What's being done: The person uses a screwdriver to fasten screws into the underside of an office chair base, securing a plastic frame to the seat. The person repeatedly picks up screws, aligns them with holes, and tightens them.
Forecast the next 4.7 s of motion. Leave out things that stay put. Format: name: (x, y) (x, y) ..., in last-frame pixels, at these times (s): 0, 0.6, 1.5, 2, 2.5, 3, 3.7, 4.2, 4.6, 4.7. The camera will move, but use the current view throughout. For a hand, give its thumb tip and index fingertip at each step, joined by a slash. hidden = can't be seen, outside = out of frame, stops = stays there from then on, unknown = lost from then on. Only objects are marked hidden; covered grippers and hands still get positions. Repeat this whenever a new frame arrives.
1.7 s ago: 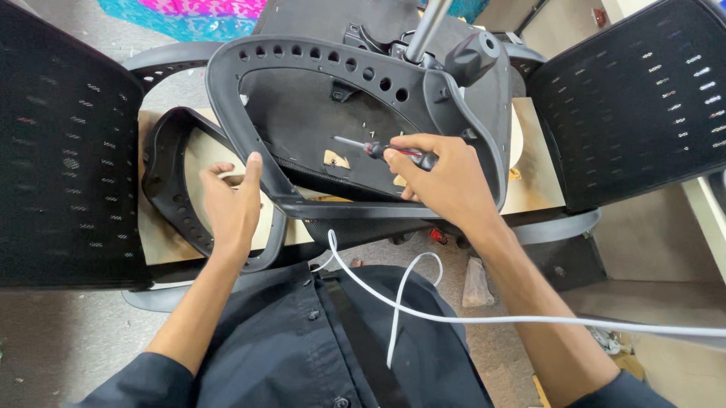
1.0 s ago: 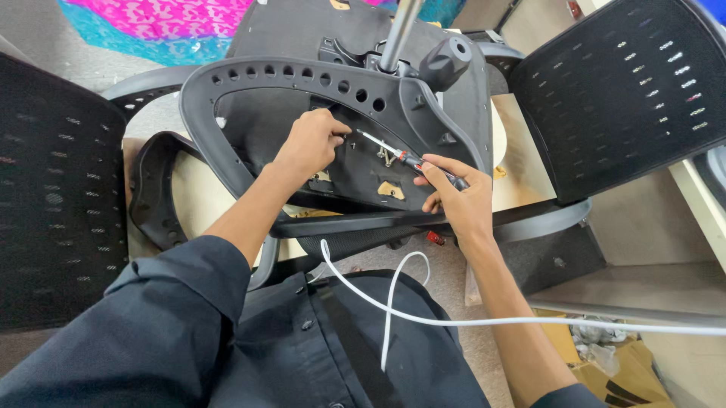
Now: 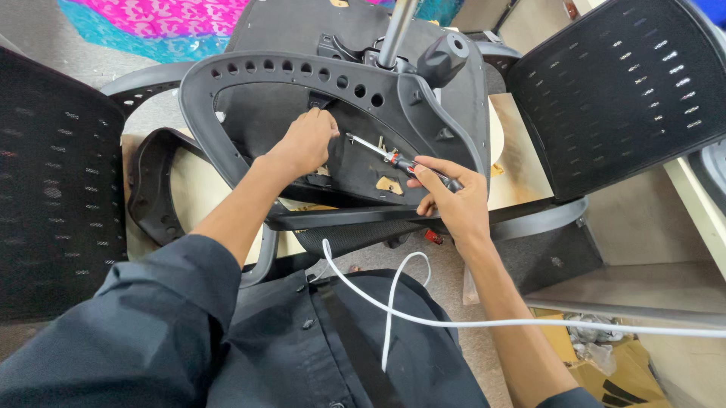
red and black screwdriver: (403, 163) (378, 170) (369, 174) (370, 177) (351, 150) (324, 156) (324, 165) stops
grey plastic armrest frame with holes: (351, 83) (351, 83) (351, 83) (351, 83) (337, 87) (330, 89) (332, 81) (348, 89) stops
small screw: hidden (298, 154) (290, 168) (290, 168) (273, 140) (244, 157) (242, 167) (249, 169) stops
left hand: (333, 134)/(330, 130) (287, 154)/(292, 151) (279, 166)/(283, 162) (282, 165)/(278, 156) (206, 129)/(187, 114) (219, 148)/(221, 147) (238, 125)/(226, 119) (256, 134)/(247, 136) stops
right hand: (421, 171)/(416, 160) (403, 170)/(391, 163) (393, 172)/(382, 167) (400, 166)/(392, 178) (373, 153)/(373, 146) (333, 160)/(332, 147) (328, 169)/(329, 156) (319, 170)/(322, 159) stops

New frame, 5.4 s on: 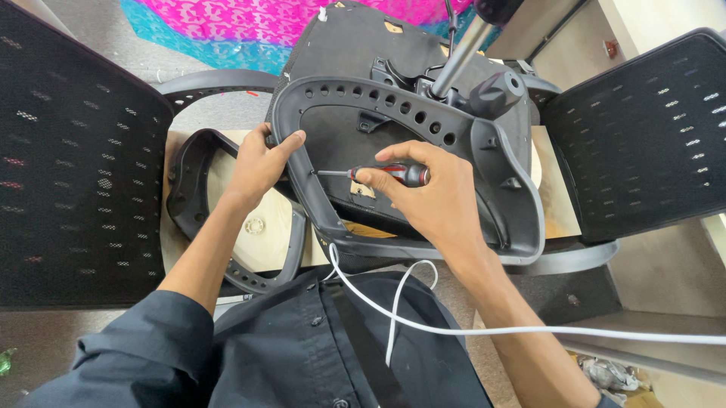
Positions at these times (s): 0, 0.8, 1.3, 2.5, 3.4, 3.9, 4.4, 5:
red and black screwdriver: (374, 175) (370, 179) (361, 178) (351, 177) (350, 176) (344, 180) stops
right hand: (360, 176)/(378, 163) (362, 184)/(378, 169) (361, 177)/(366, 166) (338, 166)/(343, 156) (346, 188)/(354, 165) (347, 181)/(375, 202) (348, 194)/(349, 176) (343, 180)/(361, 206)

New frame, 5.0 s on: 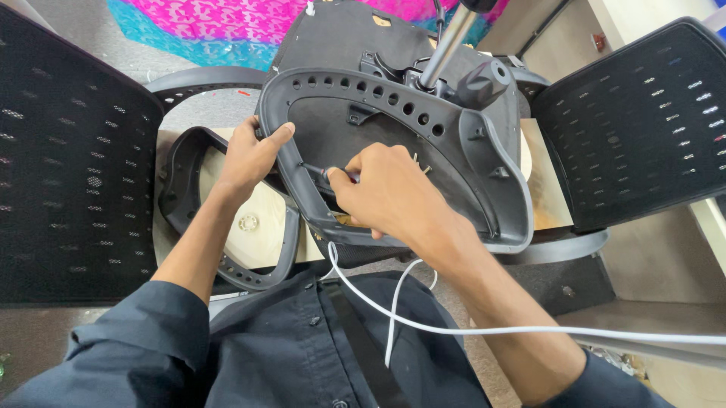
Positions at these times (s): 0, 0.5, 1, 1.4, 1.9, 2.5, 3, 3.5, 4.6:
red and black screwdriver: (334, 175) (328, 168) (329, 166) (332, 166) (327, 158) stops
right hand: (334, 174)/(354, 201) (329, 180)/(332, 156) (336, 161)/(362, 165) (334, 183)/(333, 161) (328, 144)/(361, 154) (320, 166)/(326, 140) (332, 172)/(346, 149) (338, 161)/(341, 149) (333, 156)/(343, 168)

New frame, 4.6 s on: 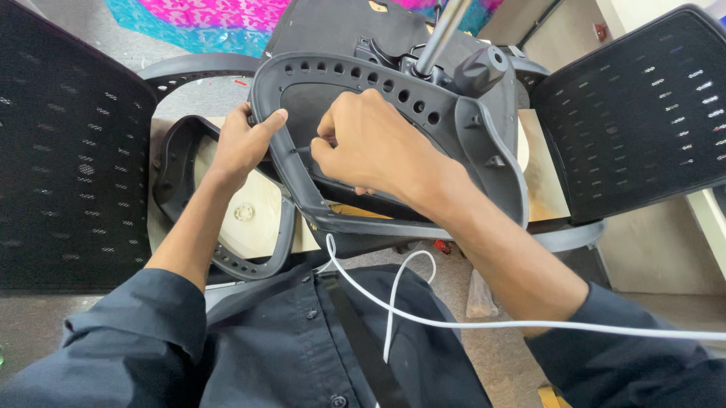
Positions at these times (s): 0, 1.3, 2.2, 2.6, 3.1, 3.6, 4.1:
right hand: (328, 146)/(339, 158) (318, 162)/(317, 131) (326, 150)/(323, 129) (314, 147)/(322, 117) (320, 137)/(331, 125) (327, 152)/(313, 130) (315, 148)/(324, 120)

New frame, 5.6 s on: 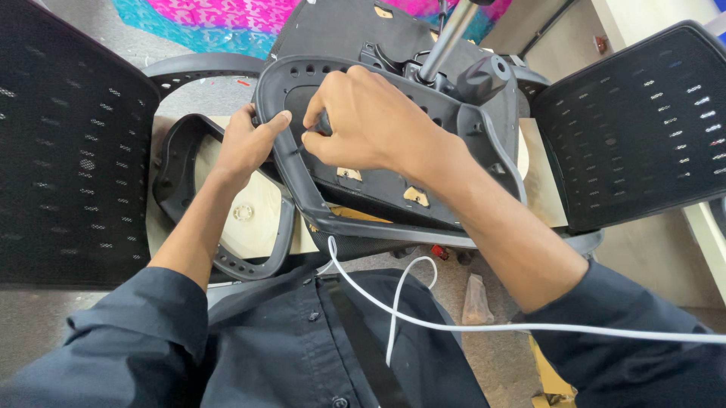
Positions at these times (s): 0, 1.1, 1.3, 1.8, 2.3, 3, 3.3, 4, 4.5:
red and black screwdriver: (320, 128) (318, 140) (317, 137) (317, 149) (319, 153) (325, 144) (324, 138) (304, 139) (304, 152)
right hand: (312, 136)/(318, 121) (326, 142)/(338, 131) (324, 139)/(339, 126) (323, 167)/(329, 145) (314, 170)/(308, 143) (272, 150)/(313, 163) (280, 117)/(307, 151) (267, 165)/(298, 164) (269, 136)/(288, 157)

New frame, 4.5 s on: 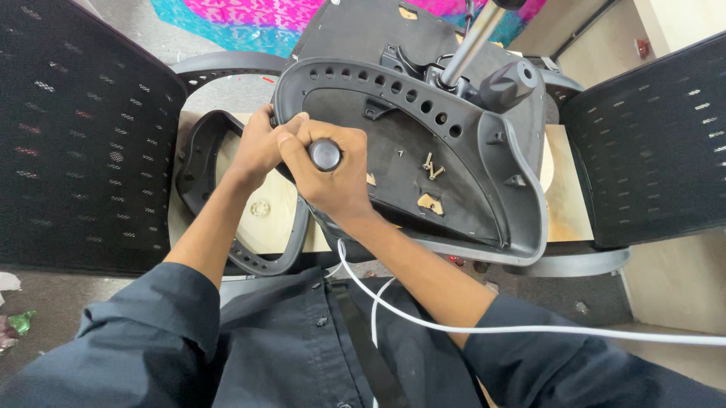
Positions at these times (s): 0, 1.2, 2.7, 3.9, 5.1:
red and black screwdriver: (323, 154) (319, 133) (387, 153) (455, 196) (461, 179)
left hand: (304, 116)/(295, 116) (297, 122)/(285, 108) (302, 113)/(294, 114) (293, 117)/(275, 72) (381, 147)/(379, 138)
right hand: (288, 136)/(307, 159) (280, 132)/(305, 147) (362, 127)/(373, 163) (512, 192)/(502, 181) (519, 168)/(490, 184)

